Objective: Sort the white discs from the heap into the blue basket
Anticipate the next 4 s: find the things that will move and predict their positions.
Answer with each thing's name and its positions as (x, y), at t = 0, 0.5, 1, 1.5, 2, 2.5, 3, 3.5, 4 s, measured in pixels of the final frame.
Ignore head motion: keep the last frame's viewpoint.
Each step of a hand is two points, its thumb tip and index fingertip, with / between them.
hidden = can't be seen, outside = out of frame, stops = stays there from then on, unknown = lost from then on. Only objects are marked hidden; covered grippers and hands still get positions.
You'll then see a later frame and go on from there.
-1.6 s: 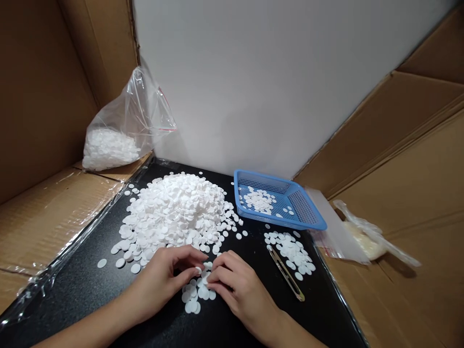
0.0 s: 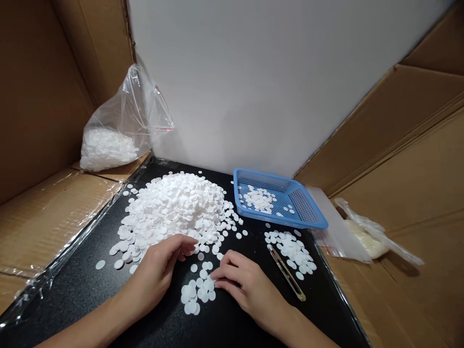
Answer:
left hand: (181, 249)/(197, 248) (178, 265)/(207, 256) (179, 276)/(211, 269) (195, 254)/(206, 255) (194, 271)/(203, 275) (190, 282)/(203, 290) (203, 286)/(221, 281) (199, 329)/(216, 274) (198, 276)/(206, 277)
right hand: (216, 278)/(209, 282) (223, 265)/(220, 273) (216, 279)/(204, 281) (221, 265)/(224, 272) (218, 267)/(218, 269) (220, 281)/(222, 292) (239, 258)/(232, 262) (215, 287)/(210, 293) (217, 250)/(212, 252)

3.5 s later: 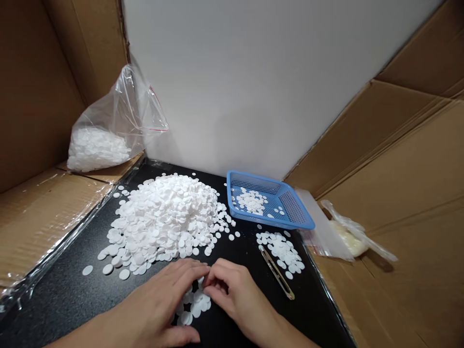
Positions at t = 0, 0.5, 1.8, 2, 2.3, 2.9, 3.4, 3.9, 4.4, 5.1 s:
small white disc: hidden hidden (199, 272) (195, 279) (190, 290) (190, 295) hidden hidden hidden hidden
left hand: (191, 335)/(209, 278) (191, 280)/(199, 280) (192, 265)/(197, 266) (197, 282)/(197, 269) (197, 291)/(199, 270) (198, 294)/(198, 273) (190, 302)/(185, 308) unknown
right hand: (208, 291)/(203, 297) (210, 253)/(205, 255) (208, 271)/(200, 276) (205, 283)/(193, 287) (202, 297)/(186, 296) (204, 309)/(186, 300) (216, 279)/(203, 281) (217, 285)/(218, 284) (211, 255)/(210, 257) (212, 264)/(209, 270)

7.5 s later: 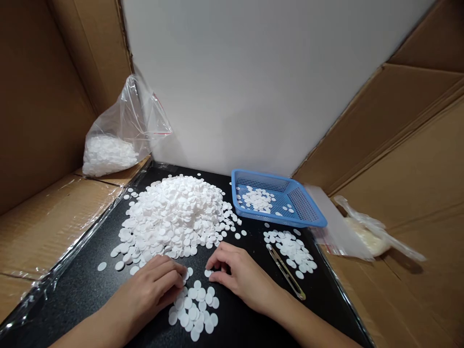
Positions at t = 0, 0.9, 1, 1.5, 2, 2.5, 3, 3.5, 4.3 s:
left hand: (179, 281)/(182, 292) (173, 303)/(191, 289) (173, 286)/(187, 277) (184, 262)/(184, 270) (183, 268)/(181, 275) (173, 264)/(178, 274) (175, 257)/(177, 265) (168, 268)/(169, 279) (167, 287)/(172, 294)
right hand: (210, 278)/(206, 274) (200, 259)/(193, 257) (198, 257)/(193, 258) (212, 269)/(209, 275) (211, 270)/(210, 272) (195, 264)/(191, 264) (189, 268)/(187, 269) (191, 268)/(187, 273) (197, 279)/(193, 291)

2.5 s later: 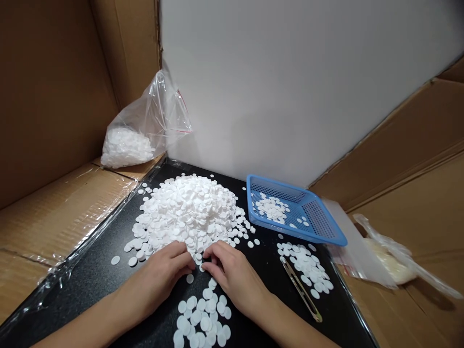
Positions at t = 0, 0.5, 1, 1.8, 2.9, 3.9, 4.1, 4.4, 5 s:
left hand: (185, 263)/(189, 275) (187, 256)/(188, 265) (181, 267)/(182, 278) (179, 287)/(185, 295) (173, 288)/(197, 259) (170, 274)/(180, 275) (171, 271)/(178, 271) (175, 267)/(183, 267) (171, 265)/(177, 256)
right hand: (206, 266)/(204, 265) (201, 269)/(200, 271) (202, 269)/(200, 275) (209, 282)/(205, 294) (202, 275)/(192, 277) (208, 266)/(207, 274) (211, 272)/(210, 279) (199, 268)/(192, 265) (189, 262)/(188, 264)

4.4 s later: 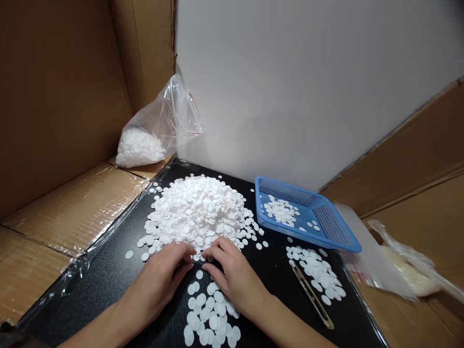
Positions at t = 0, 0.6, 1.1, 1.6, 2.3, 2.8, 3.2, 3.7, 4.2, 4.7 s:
left hand: (185, 263)/(193, 263) (182, 261)/(187, 252) (189, 279)/(198, 277) (180, 255)/(189, 257) (181, 259)/(178, 270) (178, 258)/(173, 269) (181, 258)/(176, 266) (185, 254)/(179, 261) (195, 269)/(195, 278) (251, 276)/(249, 270)
right hand: (208, 265)/(202, 262) (198, 259)/(197, 261) (219, 274)/(211, 279) (205, 274)/(200, 274) (220, 268)/(211, 274) (208, 257)/(207, 264) (229, 264)/(227, 272) (230, 264)/(217, 264) (229, 289)/(231, 285) (244, 273)/(248, 274)

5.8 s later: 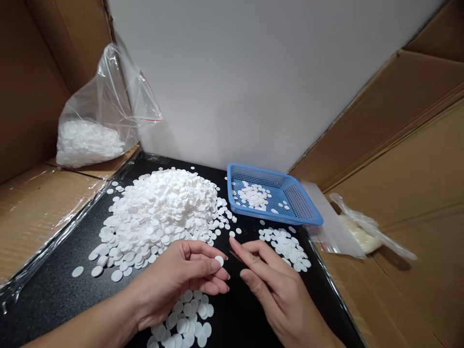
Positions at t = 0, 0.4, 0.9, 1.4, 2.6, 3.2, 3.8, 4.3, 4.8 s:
brass thread snips: (246, 266) (242, 273) (241, 274) (241, 274) (239, 284) (238, 288) (239, 285) (249, 255) (260, 247)
small white disc: (219, 261) (222, 260) (224, 263) (224, 263) (222, 275) (221, 280) (220, 282) (221, 300) (178, 334)
left hand: (229, 261)/(226, 263) (233, 259)/(229, 257) (233, 262)/(230, 264) (234, 261)/(231, 266) (234, 275)/(232, 279) (235, 282)/(233, 287) (234, 283)/(231, 286) (233, 315)/(231, 315) (169, 327)/outside
right hand: (244, 266)/(225, 238) (244, 273)/(225, 245) (244, 273)/(225, 247) (244, 273)/(225, 249) (244, 277)/(221, 257) (240, 281)/(218, 264) (244, 279)/(222, 262) (250, 255)/(239, 240) (260, 246)/(258, 248)

